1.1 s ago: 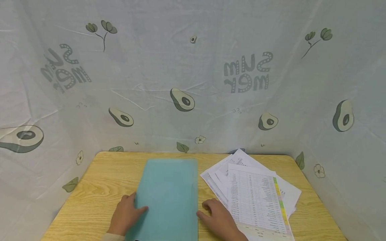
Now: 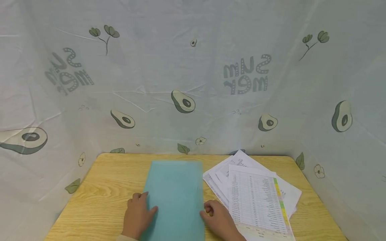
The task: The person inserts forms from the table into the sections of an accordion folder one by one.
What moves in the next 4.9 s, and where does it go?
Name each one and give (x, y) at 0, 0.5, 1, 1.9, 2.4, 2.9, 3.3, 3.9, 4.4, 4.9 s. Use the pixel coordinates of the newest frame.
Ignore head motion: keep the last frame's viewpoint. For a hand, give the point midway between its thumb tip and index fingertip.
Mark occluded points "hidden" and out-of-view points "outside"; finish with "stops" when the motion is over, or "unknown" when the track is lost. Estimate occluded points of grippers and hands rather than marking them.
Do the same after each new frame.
light blue accordion folder: (173, 202) (171, 201) (170, 202) (171, 201) (171, 200) (170, 199) (169, 198) stops
left hand: (157, 202) (200, 208) (200, 215) (190, 200) (178, 184) (173, 186) (165, 185) (156, 183) stops
right hand: (205, 210) (207, 206) (204, 200) (198, 216) (199, 219) (197, 222) stops

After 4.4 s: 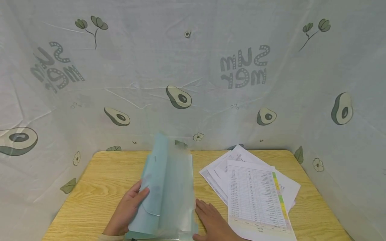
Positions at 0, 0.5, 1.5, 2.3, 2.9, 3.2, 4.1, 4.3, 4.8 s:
form with colorful edge stripe: (258, 199) (258, 199) (257, 198) (259, 196) (250, 198) (251, 196) (252, 184) (249, 184) (238, 180)
left hand: (153, 182) (155, 182) (159, 182) (159, 182) (160, 182) stops
right hand: (196, 220) (198, 220) (289, 217) (291, 217) (277, 207) (280, 203) (283, 192) (281, 191) (269, 187)

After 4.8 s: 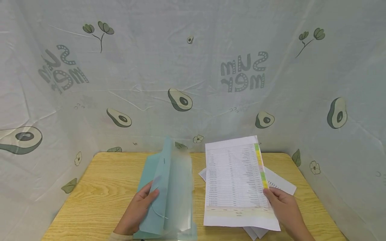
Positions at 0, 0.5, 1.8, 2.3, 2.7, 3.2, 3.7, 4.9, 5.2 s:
form with colorful edge stripe: (237, 181) (223, 180) (199, 184) (190, 188) (186, 189) (186, 188) (186, 190) (178, 187) (178, 187)
white form with gray table: (278, 183) (278, 183) (278, 183) (278, 183) (278, 183) (278, 183) (278, 183) (258, 182) (256, 183)
left hand: (163, 182) (164, 183) (168, 184) (169, 186) (172, 186) (177, 186) (181, 187) (166, 180) (166, 180)
right hand: (267, 188) (252, 186) (225, 184) (212, 187) (205, 190) (197, 192) (192, 197) (257, 203) (257, 206)

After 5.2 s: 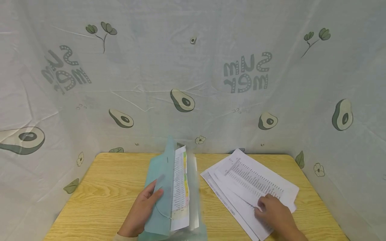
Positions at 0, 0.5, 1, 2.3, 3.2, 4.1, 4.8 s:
white form with gray table: (261, 185) (251, 192) (246, 196) (246, 197) (241, 195) (240, 188) (238, 184)
right hand: (260, 208) (247, 211) (237, 211) (272, 205) (266, 199) (270, 194) (270, 192)

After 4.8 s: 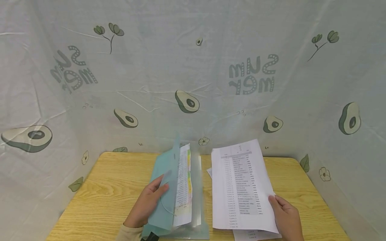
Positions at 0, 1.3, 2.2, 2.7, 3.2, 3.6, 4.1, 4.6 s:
white form with gray table: (242, 187) (234, 180) (221, 184) (213, 184) (206, 187) (204, 189) stops
right hand: (274, 195) (266, 189) (251, 191) (243, 190) (233, 191) (226, 192) (231, 194) (229, 196)

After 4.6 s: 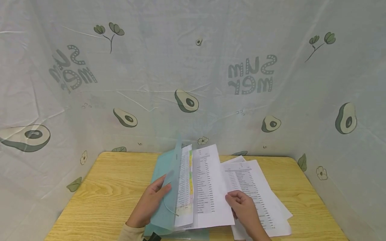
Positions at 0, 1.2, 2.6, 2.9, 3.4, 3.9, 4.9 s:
right hand: (229, 195) (219, 197) (206, 200) (225, 196) (274, 195) (278, 203) (278, 204)

